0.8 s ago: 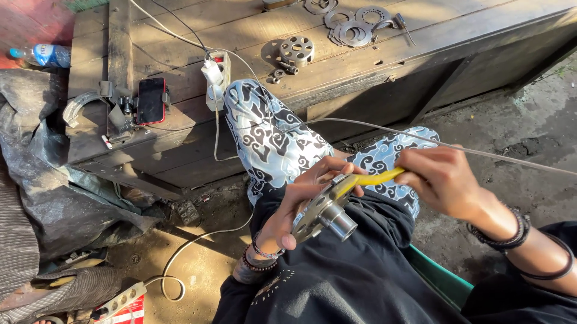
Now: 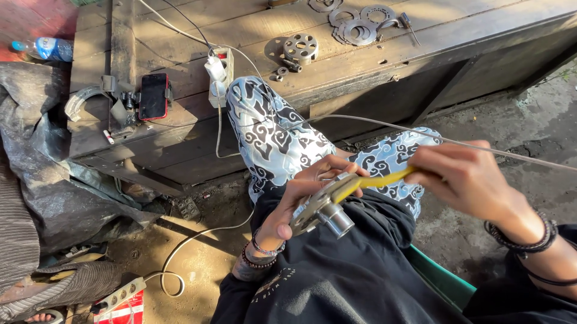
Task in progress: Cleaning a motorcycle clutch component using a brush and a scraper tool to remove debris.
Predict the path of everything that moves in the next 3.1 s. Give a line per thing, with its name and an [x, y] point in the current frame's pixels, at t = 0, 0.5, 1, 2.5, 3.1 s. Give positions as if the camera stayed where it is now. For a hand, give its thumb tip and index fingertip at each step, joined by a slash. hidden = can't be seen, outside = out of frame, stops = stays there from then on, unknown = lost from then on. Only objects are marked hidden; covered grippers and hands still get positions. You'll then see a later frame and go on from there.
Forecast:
round metal clutch plate with hub: [325, 204] [339, 197] [356, 206] [356, 215] [356, 214]
yellow-handled brush: [384, 179] [385, 167] [398, 215] [371, 232] [370, 228]
left hand: [286, 236]/[358, 194] [307, 225]/[363, 186] [320, 173]/[360, 157] [247, 81]/[238, 85] [244, 83]/[233, 77]
right hand: [403, 183]/[412, 172] [406, 165]/[401, 157] [376, 209]/[387, 203] [369, 220]/[377, 210] [377, 217]/[377, 208]

